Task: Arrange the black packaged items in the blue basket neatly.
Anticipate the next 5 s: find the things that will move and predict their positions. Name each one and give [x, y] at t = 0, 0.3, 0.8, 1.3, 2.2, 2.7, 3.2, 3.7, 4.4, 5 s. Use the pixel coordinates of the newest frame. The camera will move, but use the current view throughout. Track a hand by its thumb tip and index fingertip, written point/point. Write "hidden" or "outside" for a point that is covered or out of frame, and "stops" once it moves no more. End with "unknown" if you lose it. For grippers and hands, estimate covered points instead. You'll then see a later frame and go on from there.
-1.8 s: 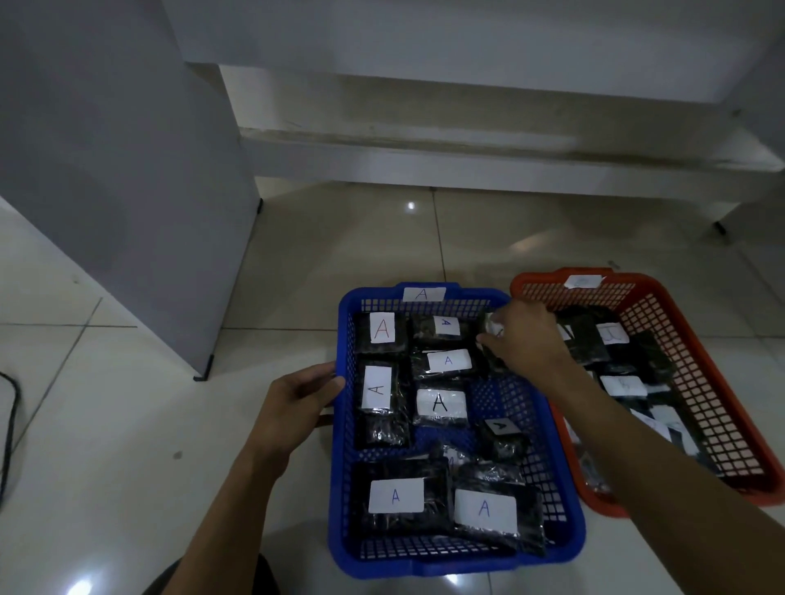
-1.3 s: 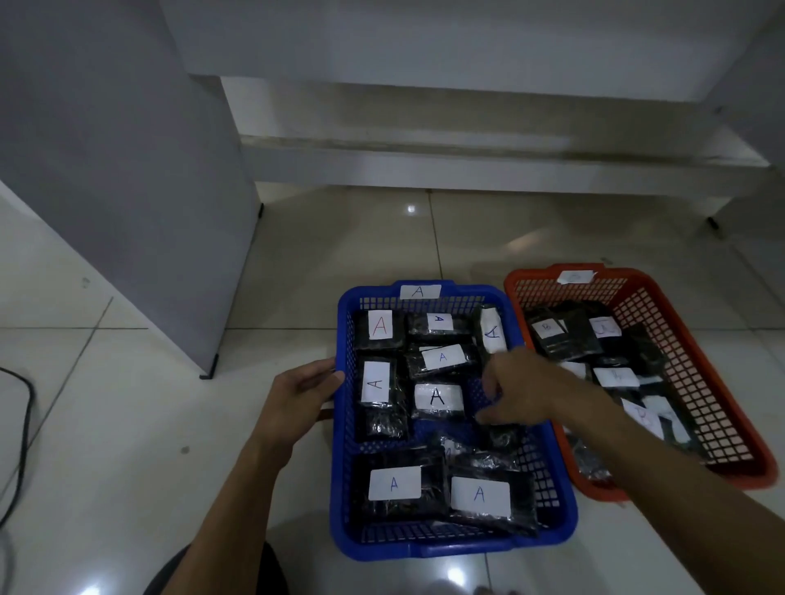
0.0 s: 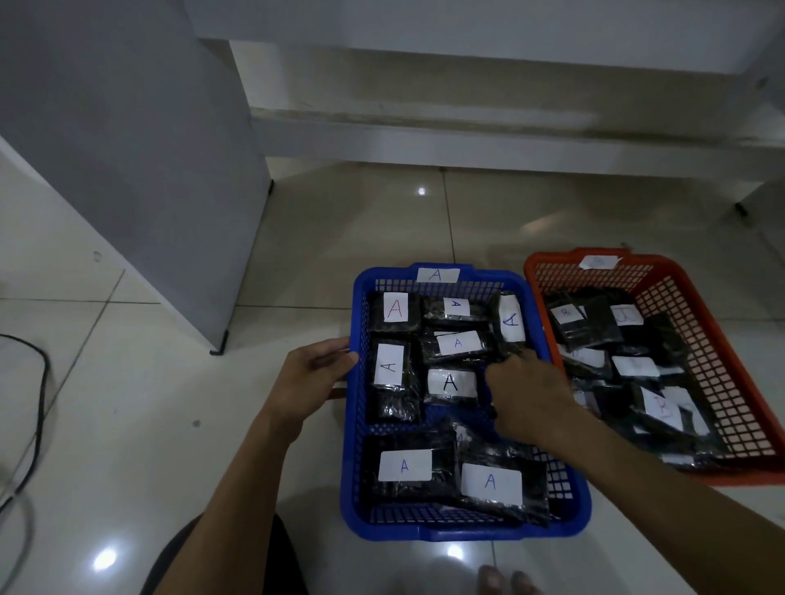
large black packet labeled A: [407, 466] [407, 466] [407, 466] [407, 466] [474, 372] [467, 376] [461, 369] stops
large black packet labeled A: [494, 485] [494, 485] [494, 485] [494, 485] [491, 479] [491, 478] [491, 478] [491, 377] [462, 326] [459, 300]
left hand: [356, 354]/[366, 340] [355, 353]/[364, 339] [356, 352]/[368, 337] [358, 355]/[358, 336] [490, 405]/[490, 337] [469, 407]/[476, 341] [471, 393]/[468, 325] [460, 408]/[463, 348] [441, 351]/[440, 306] [435, 323]/[432, 283]
right hand: [498, 412]/[497, 386] [515, 395]/[504, 378] [458, 366]/[459, 347] [455, 349]/[462, 337] [500, 503]/[477, 431] [496, 505]/[479, 436] [494, 504]/[497, 454] [510, 372]/[508, 354] [481, 357]/[472, 309] [476, 322]/[473, 283]

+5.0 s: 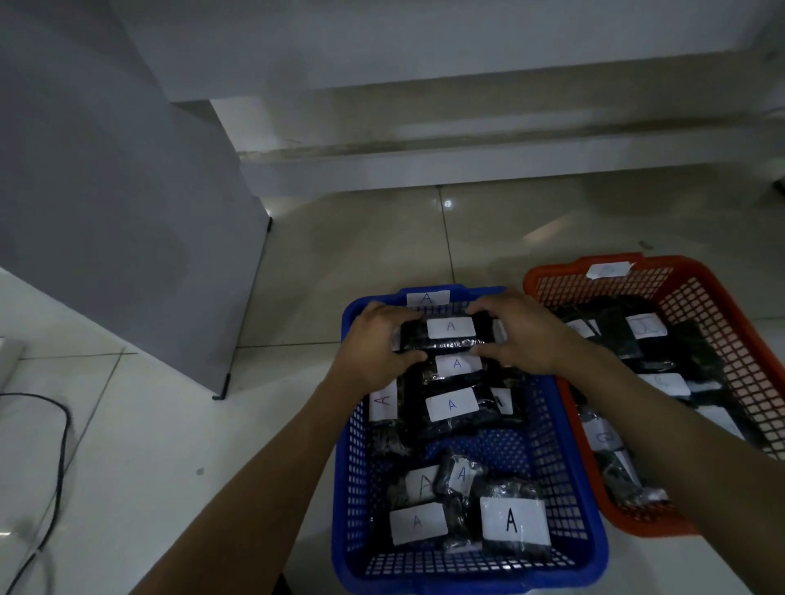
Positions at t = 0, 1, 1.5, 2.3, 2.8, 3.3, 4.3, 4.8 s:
black packet with bold black A label: [513, 520] [508, 517] [472, 448] [406, 444] [383, 426] [386, 390] stops
oblong black packet labeled A: [418, 523] [418, 523] [418, 523] [418, 523] [418, 523] [418, 523] [426, 521] [422, 497]
tiny black packet labeled A: [461, 475] [461, 475] [461, 475] [461, 475] [461, 475] [461, 475] [461, 481] [435, 360]
small square black packet with blue A: hidden hidden [516, 534] [510, 456] hidden hidden hidden [510, 450]
left hand: [426, 355]/[421, 313] [501, 525]/[497, 464] [485, 496]/[472, 412] [417, 487]/[402, 410] [393, 465]/[374, 392] [387, 418]/[385, 355] [431, 544]/[436, 495] [438, 522]/[443, 470]
right hand: [470, 351]/[466, 309] [516, 545]/[506, 492] [519, 429]/[513, 410] [541, 461]/[510, 426] [476, 448]/[477, 413] [456, 438]/[467, 398] [463, 515]/[470, 473] [445, 387]/[439, 359]

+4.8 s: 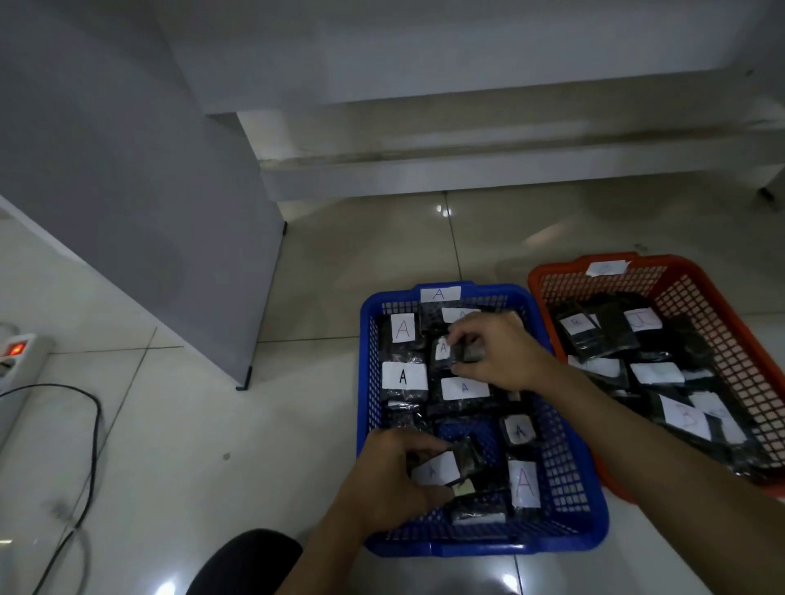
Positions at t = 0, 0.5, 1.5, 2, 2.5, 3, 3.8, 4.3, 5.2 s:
oblong black packet labeled A: [439, 469] [443, 444] [475, 368] [477, 371] [471, 377] stops
long black packet with yellow label: [464, 487] [464, 487] [464, 487] [464, 487] [464, 487] [443, 501] [454, 507] [476, 447] [471, 448]
shiny black packet labeled A: [435, 462] [435, 462] [435, 462] [435, 462] [435, 462] [435, 462] [435, 462] [435, 470] [437, 485]
left hand: [454, 491]/[458, 445] [467, 459]/[463, 411] [454, 384]/[442, 349] [452, 359]/[457, 345] [424, 410]/[434, 394] [371, 443]/[370, 408] [408, 452]/[403, 411] [457, 453]/[465, 427] [431, 506]/[437, 453]
right hand: [456, 372]/[451, 347] [457, 420]/[452, 403] [495, 385]/[484, 348] [497, 391]/[488, 349] [495, 417]/[499, 405] [440, 468]/[445, 448] [492, 501]/[487, 483] [515, 450]/[511, 417] [500, 445]/[500, 422]

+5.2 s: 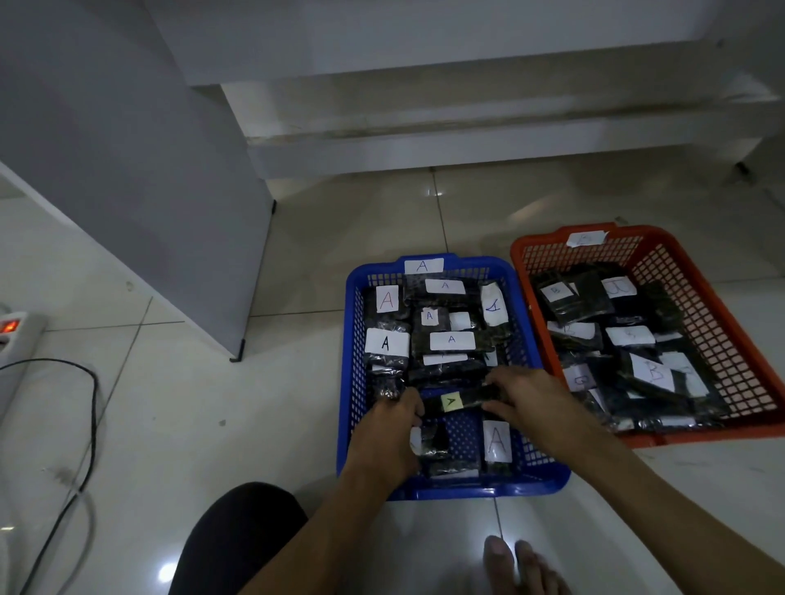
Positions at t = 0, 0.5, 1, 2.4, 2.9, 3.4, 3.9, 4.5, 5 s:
black packet with red A label: [497, 442] [497, 442] [500, 442] [462, 412] stops
long black packet with yellow label: [453, 401] [485, 389] [518, 368] [526, 390] [489, 356] [482, 418] [475, 446] [472, 453] [469, 454]
shiny black packet labeled A: [422, 439] [420, 418] [412, 421] stops
slim black packet with white A label: [454, 470] [454, 470] [454, 470] [454, 470] [454, 470] [454, 470] [454, 470] [407, 453] [414, 456]
left hand: [418, 462]/[423, 413] [412, 434]/[419, 396] [523, 434]/[483, 425] [458, 434]/[453, 405] [457, 373]/[460, 335] [476, 445]/[473, 421] [412, 471]/[419, 452] [387, 433]/[386, 425] [402, 462]/[400, 437]
right hand: [483, 404]/[483, 384] [525, 415]/[525, 401] [555, 404]/[558, 389] [564, 429]/[568, 415] [529, 383]/[526, 358] [514, 404]/[496, 381] [508, 462]/[507, 460] [498, 455]/[491, 445] [455, 448]/[463, 436]

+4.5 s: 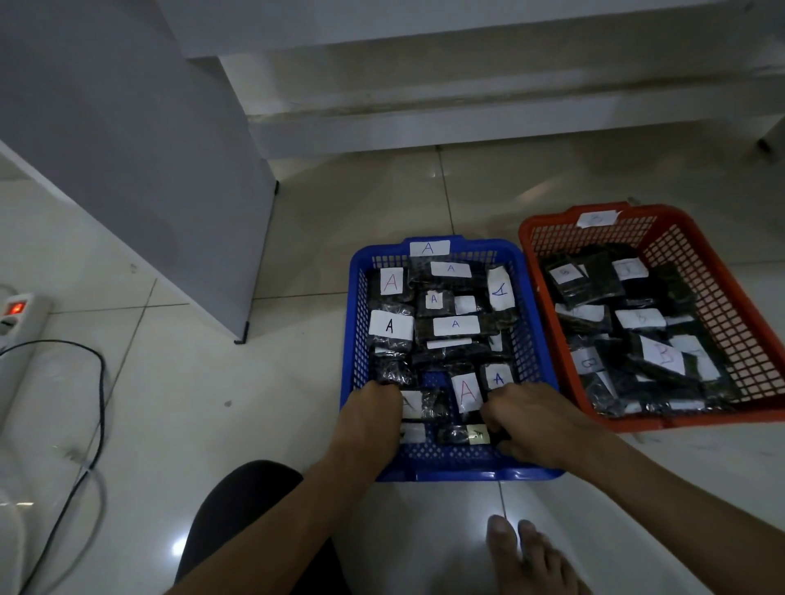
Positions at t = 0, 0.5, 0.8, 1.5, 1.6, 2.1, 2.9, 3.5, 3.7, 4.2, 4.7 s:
shiny black packet labeled A: [415, 404] [415, 404] [415, 404] [415, 404] [415, 404] [415, 404] [415, 404] [415, 404] [415, 404] [425, 409] [421, 420]
slim black packet with white A label: [412, 433] [418, 437] [419, 422] [469, 321] [485, 293] [475, 292] stops
left hand: [391, 415]/[391, 407] [407, 443]/[404, 418] [415, 437]/[408, 417] [446, 330]/[445, 317] [434, 301]/[431, 273] [447, 308]/[444, 290] [443, 343]/[451, 321] [444, 333]/[440, 313] [441, 334]/[437, 313] [431, 414]/[446, 389] [418, 432]/[428, 404]
right hand: [503, 437]/[496, 427] [460, 429]/[468, 417] [461, 429]/[468, 418] [483, 345]/[472, 316] [496, 310]/[488, 288] [488, 306]/[481, 288] [525, 439]/[513, 394] [485, 297]/[475, 285] [480, 297]/[473, 285] [462, 406]/[475, 407] [473, 425]/[482, 409]

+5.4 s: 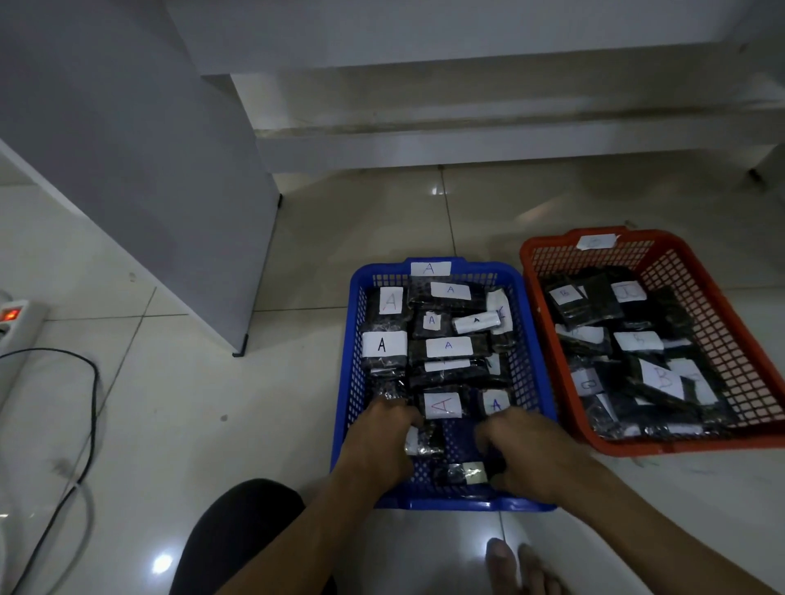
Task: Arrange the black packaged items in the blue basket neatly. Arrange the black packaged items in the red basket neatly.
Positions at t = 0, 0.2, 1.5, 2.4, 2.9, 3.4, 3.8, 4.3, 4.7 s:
blue plastic basket: [446, 382] [446, 382] [446, 382] [446, 382] [457, 359] [430, 363] [437, 352] stops
red plastic basket: [654, 340] [654, 340] [654, 340] [654, 340] [664, 342] [636, 347] stops
long black packet with yellow label: [473, 472] [476, 467] [401, 474] [410, 449] [410, 449] [410, 449] [410, 449] hidden hidden
shiny black packet labeled A: [417, 440] [419, 442] [405, 424] [405, 424] [405, 424] [405, 424] [405, 424] hidden hidden
black packet labeled B: [661, 379] [661, 379] [661, 379] [661, 379] [661, 379] [661, 379] [661, 379] [650, 381] [687, 393]
left hand: [407, 455]/[422, 423] [410, 457]/[424, 421] [348, 378]/[345, 374] [347, 377]/[342, 370] [360, 351]/[355, 347] [343, 354]/[336, 350] [417, 321]/[414, 311] [573, 353]/[596, 320] [553, 347]/[582, 328]
right hand: [502, 481]/[492, 462] [507, 468]/[499, 457] [435, 456]/[445, 463] [535, 437]/[553, 442] [548, 414]/[568, 410] [527, 409]/[551, 416] [570, 409]/[577, 409] [661, 415]/[650, 373] [694, 411]/[677, 383]

